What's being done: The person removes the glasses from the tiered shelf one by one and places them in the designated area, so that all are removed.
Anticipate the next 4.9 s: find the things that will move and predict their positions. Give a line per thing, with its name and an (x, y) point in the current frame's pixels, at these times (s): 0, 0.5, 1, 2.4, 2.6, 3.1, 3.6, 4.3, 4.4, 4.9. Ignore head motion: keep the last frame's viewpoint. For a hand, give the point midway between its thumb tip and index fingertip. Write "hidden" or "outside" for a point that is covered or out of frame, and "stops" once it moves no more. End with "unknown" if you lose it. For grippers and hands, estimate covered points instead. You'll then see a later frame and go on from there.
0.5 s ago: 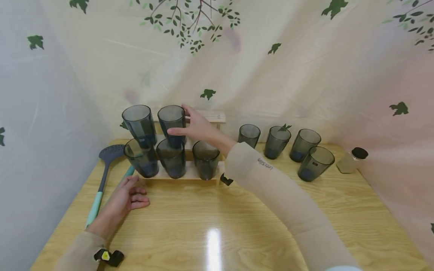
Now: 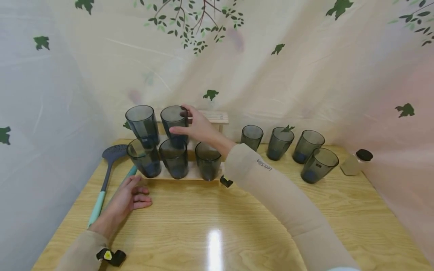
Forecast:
smoky gray glass tumbler: (176, 126) (177, 126) (199, 123) (283, 158) (284, 161) stops
right hand: (177, 116) (178, 116) (200, 112) (288, 150) (288, 153) (289, 155) (291, 154) (268, 138) (259, 136) (222, 117)

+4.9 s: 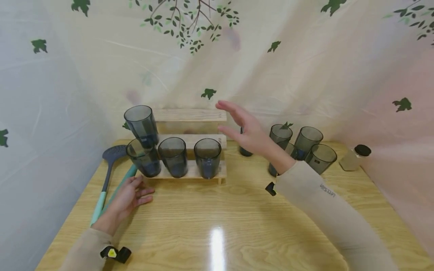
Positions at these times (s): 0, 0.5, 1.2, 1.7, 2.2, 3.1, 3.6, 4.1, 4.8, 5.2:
smoky gray glass tumbler: (142, 126) (142, 126) (142, 126) (142, 126) (142, 126) (143, 126) (165, 109) (226, 112) (251, 146) (248, 155)
right hand: (219, 115) (186, 104) (152, 100) (142, 115) (141, 118) (143, 117) (167, 100) (229, 103) (255, 140) (252, 149)

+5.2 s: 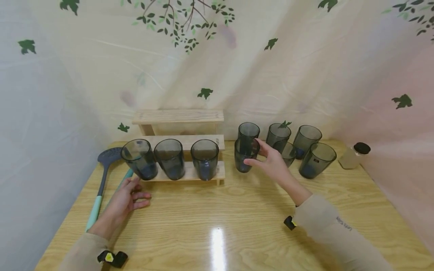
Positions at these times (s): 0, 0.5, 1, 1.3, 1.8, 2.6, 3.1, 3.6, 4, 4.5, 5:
smoky gray glass tumbler: (205, 160) (205, 160) (205, 160) (205, 160) (205, 160) (205, 160) (205, 161) (203, 161) (203, 161) (204, 161) (235, 162)
right hand: (250, 149) (250, 153) (249, 154) (249, 156) (249, 155) (219, 148) (206, 153) (205, 154) (206, 154) (206, 153) (239, 155)

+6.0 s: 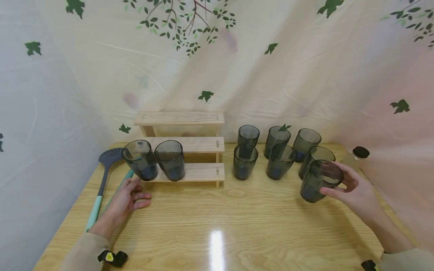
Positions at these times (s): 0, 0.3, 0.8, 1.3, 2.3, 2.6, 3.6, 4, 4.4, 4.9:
right hand: (327, 177) (327, 179) (331, 181) (332, 183) (334, 179) (344, 169) (244, 141) (207, 148) (183, 153) (172, 152)

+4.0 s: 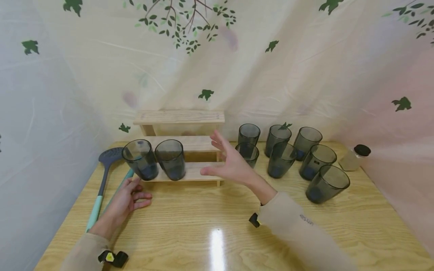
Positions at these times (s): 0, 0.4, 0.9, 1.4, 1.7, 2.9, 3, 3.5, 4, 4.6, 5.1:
smoky gray glass tumbler: (171, 160) (171, 160) (172, 159) (171, 160) (172, 160) (219, 167) (226, 168) (261, 176) (282, 183) (288, 183) (288, 184)
right hand: (208, 147) (183, 152) (172, 152) (171, 154) (171, 154) (221, 160) (228, 161) (264, 169) (285, 177) (293, 178) (293, 178)

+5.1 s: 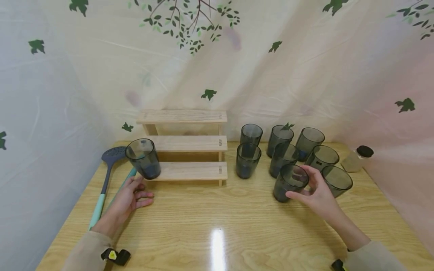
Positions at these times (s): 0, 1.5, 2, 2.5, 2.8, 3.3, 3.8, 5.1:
smoky gray glass tumbler: (144, 159) (144, 159) (144, 159) (144, 159) (144, 158) (144, 159) (144, 158) (237, 177)
right hand: (296, 179) (217, 139) (169, 144) (146, 147) (142, 149) (142, 151) (143, 150) (240, 170)

